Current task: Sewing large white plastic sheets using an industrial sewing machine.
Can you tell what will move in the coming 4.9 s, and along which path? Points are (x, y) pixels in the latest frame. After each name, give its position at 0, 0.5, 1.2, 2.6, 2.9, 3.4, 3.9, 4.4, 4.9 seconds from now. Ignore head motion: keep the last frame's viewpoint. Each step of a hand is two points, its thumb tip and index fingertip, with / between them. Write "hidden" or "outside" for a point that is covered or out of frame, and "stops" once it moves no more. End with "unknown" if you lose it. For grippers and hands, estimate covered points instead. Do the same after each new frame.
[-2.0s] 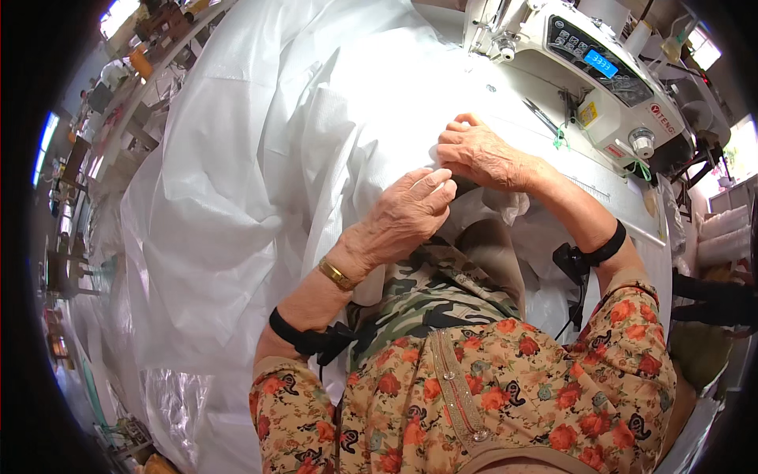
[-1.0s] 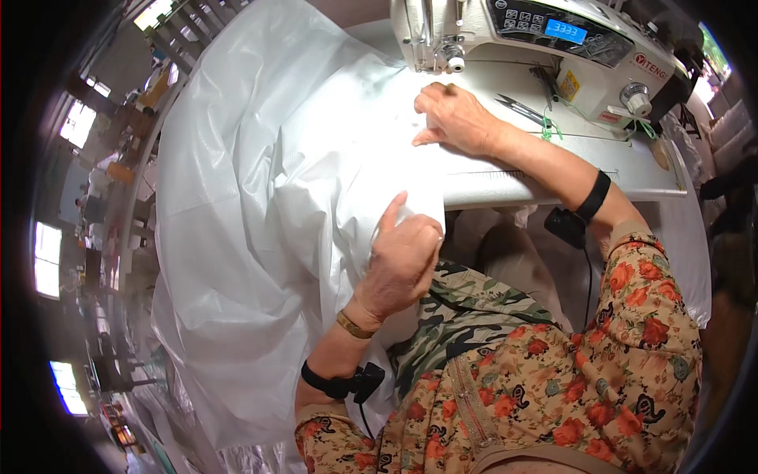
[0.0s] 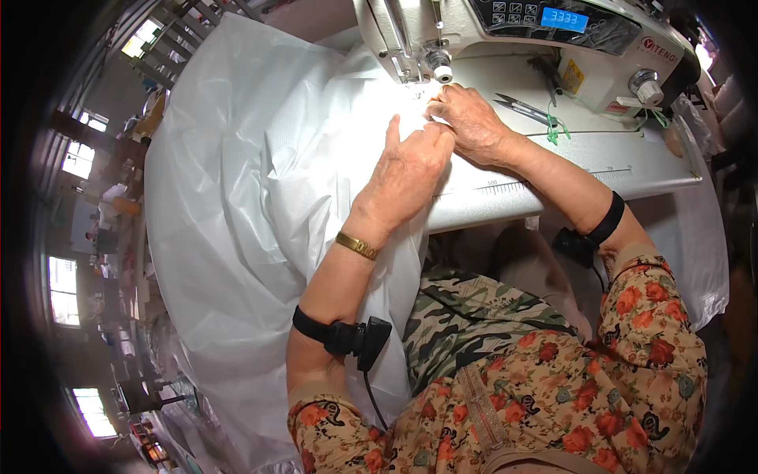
white woven plastic bag with liner: (272, 219) (275, 222) (272, 225) (268, 231) (264, 231) (261, 237) (250, 244) stops
black thread snips: (523, 110) (523, 110) (523, 110) (523, 110) (523, 110) (493, 121) (463, 132) (419, 104) (413, 109)
left hand: (432, 156)/(439, 152) (430, 170)/(429, 176) (414, 182)/(412, 179) (420, 156)/(420, 156) (413, 141)/(410, 143) (371, 110)/(372, 110) (369, 136)/(365, 130) (383, 142)/(379, 135) (380, 138)/(378, 133)
right hand: (430, 126)/(433, 117) (430, 129)/(426, 124) (434, 124)/(423, 124) (428, 79)/(422, 76) (425, 83)/(422, 84) (461, 115)/(466, 91) (479, 136)/(483, 134) (421, 119)/(431, 108) (425, 117)/(428, 110)

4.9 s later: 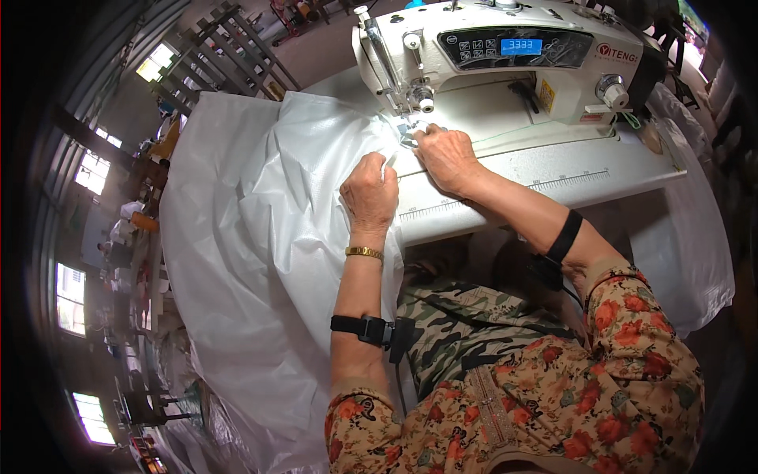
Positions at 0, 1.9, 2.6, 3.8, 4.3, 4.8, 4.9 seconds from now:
white woven plastic bag with liner: (270, 261) (292, 195) (581, 122) hidden hidden hidden hidden
black thread snips: (413, 141) (489, 141) stops
left hand: (385, 168)/(383, 164) (377, 339)/(346, 285) outside (364, 328)/(353, 320) (328, 325)/(315, 323) (320, 323)/(317, 328) (318, 322)/(315, 327)
right hand: (424, 148)/(426, 142) (391, 354)/(357, 305) (717, 250)/(735, 203) (651, 178)/(646, 165) (503, 168)/(501, 163) stops

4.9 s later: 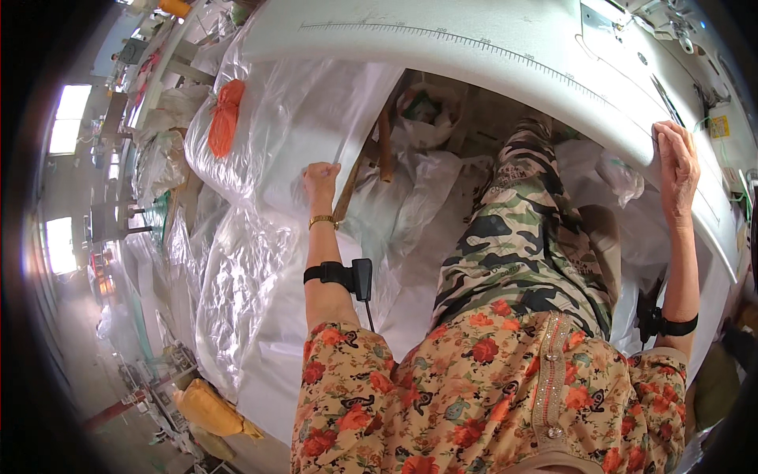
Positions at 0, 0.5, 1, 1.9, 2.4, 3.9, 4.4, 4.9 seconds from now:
white woven plastic bag: (329, 130) (330, 134) (323, 164) (301, 306) (412, 296) (484, 112) (645, 132) (553, 77)
left hand: (336, 166)/(330, 171) (313, 162)/(311, 165) (338, 184)/(340, 185) (181, 414)/(196, 393) (455, 207)/(492, 138) unknown
right hand: (662, 135)/(660, 128) (655, 131)/(653, 124) (593, 154)/(586, 135) (530, 174)/(525, 161) (567, 167)/(572, 148) (627, 286)/(629, 292) (598, 233)/(681, 173) (617, 396)/(612, 375)

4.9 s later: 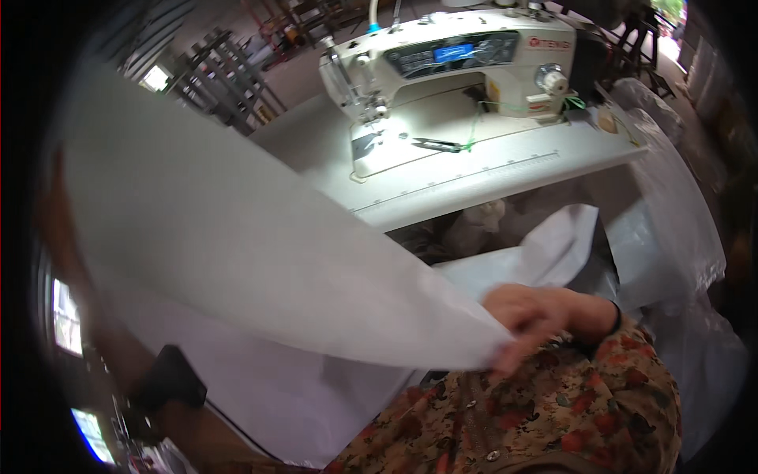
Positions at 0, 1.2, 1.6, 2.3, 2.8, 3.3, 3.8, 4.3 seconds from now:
white woven plastic bag: (261, 267) (372, 288) (363, 293) (366, 285) (365, 282) (368, 284) (363, 284) (360, 283)
clear plastic liner bag: hidden (219, 319) (219, 319) (237, 325) (229, 324) (238, 332) (230, 317) (232, 316)
left hand: (58, 161)/(54, 178) (269, 190)/(264, 195) (239, 341)/(237, 338) (258, 329)/(256, 331) (257, 306)/(255, 307) (254, 314)/(257, 316) (223, 328)/(228, 323) (234, 320)/(234, 318)
right hand: (497, 372)/(483, 360) (309, 219)/(298, 201) (311, 224)/(299, 205) (317, 228)/(300, 206) (316, 226)/(301, 206) (320, 228)/(304, 206) (316, 227)/(300, 207) (313, 230)/(297, 210)

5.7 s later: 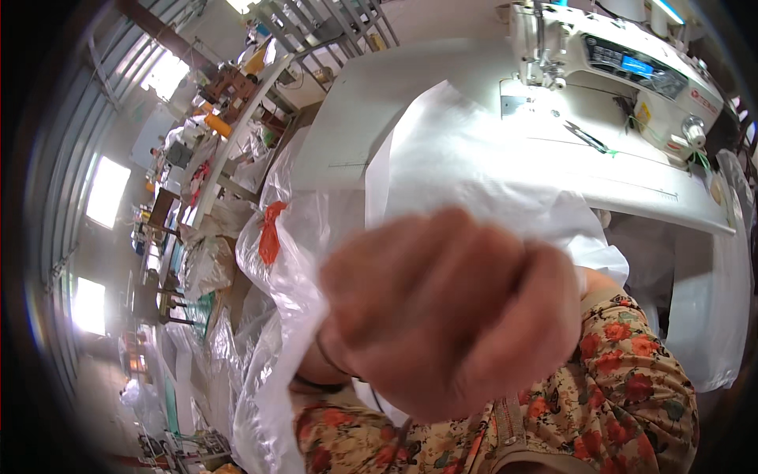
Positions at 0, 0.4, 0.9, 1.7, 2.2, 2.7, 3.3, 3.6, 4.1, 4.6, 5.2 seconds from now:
white woven plastic bag: (462, 172) (462, 172) (462, 172) (462, 172) (462, 172) (462, 172) (462, 172) (462, 172) (462, 172) (462, 172) (513, 106)
clear plastic liner bag: (290, 320) (434, 263) (408, 260) (428, 237) (427, 238) (435, 233) (471, 227) (489, 226) (471, 214) (475, 207) (477, 204)
left hand: (510, 247)/(511, 243) (220, 68)/(230, 77) (356, 90)/(350, 95) (359, 114)/(350, 123) (339, 130)/(332, 142) (312, 118)/(311, 133) (401, 110)/(387, 81) (548, 134)/(534, 107) (426, 66)/(417, 74) (432, 91)/(427, 93) (433, 101)/(427, 102)
right hand: (366, 302)/(330, 278) (607, 202)/(593, 211) (458, 275)/(446, 243) (490, 182)/(483, 165) (513, 176)/(512, 156) (554, 137)/(549, 141) (551, 109)/(540, 126) (537, 114)/(530, 130) (529, 158)/(521, 174) (522, 166)/(525, 161) (526, 166)/(524, 153)

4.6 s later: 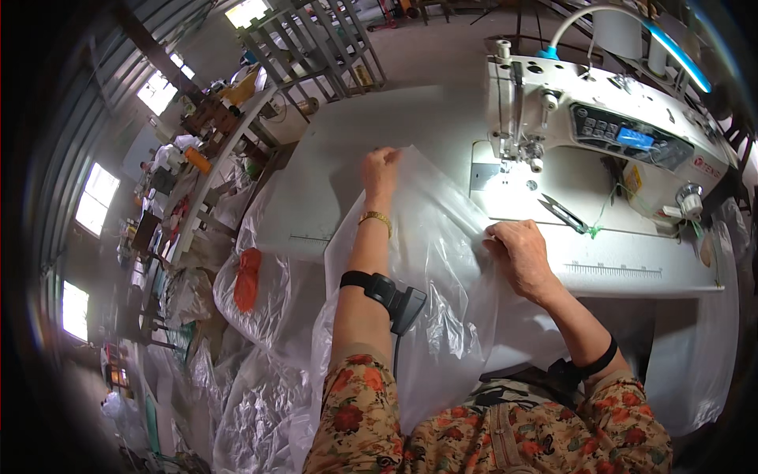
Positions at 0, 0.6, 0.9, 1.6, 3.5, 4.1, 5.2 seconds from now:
white woven plastic bag: (503, 326) (460, 285) (456, 316) (475, 335) (490, 304) (468, 301) (462, 293)
clear plastic liner bag: (438, 284) (441, 279) (448, 309) (494, 359) (491, 296) (474, 298) (468, 288)
left hand: (400, 151)/(396, 151) (403, 159)/(396, 160) (415, 172)/(410, 172) (516, 234)/(504, 215) (500, 191)/(492, 189) (504, 236)/(499, 202) (492, 213)/(488, 193)
right hand: (488, 246)/(493, 241) (493, 245)/(491, 233) (523, 282)/(521, 272) (554, 279)/(562, 231) (516, 211)/(512, 204) (503, 212)/(509, 206) (497, 198)/(509, 191)

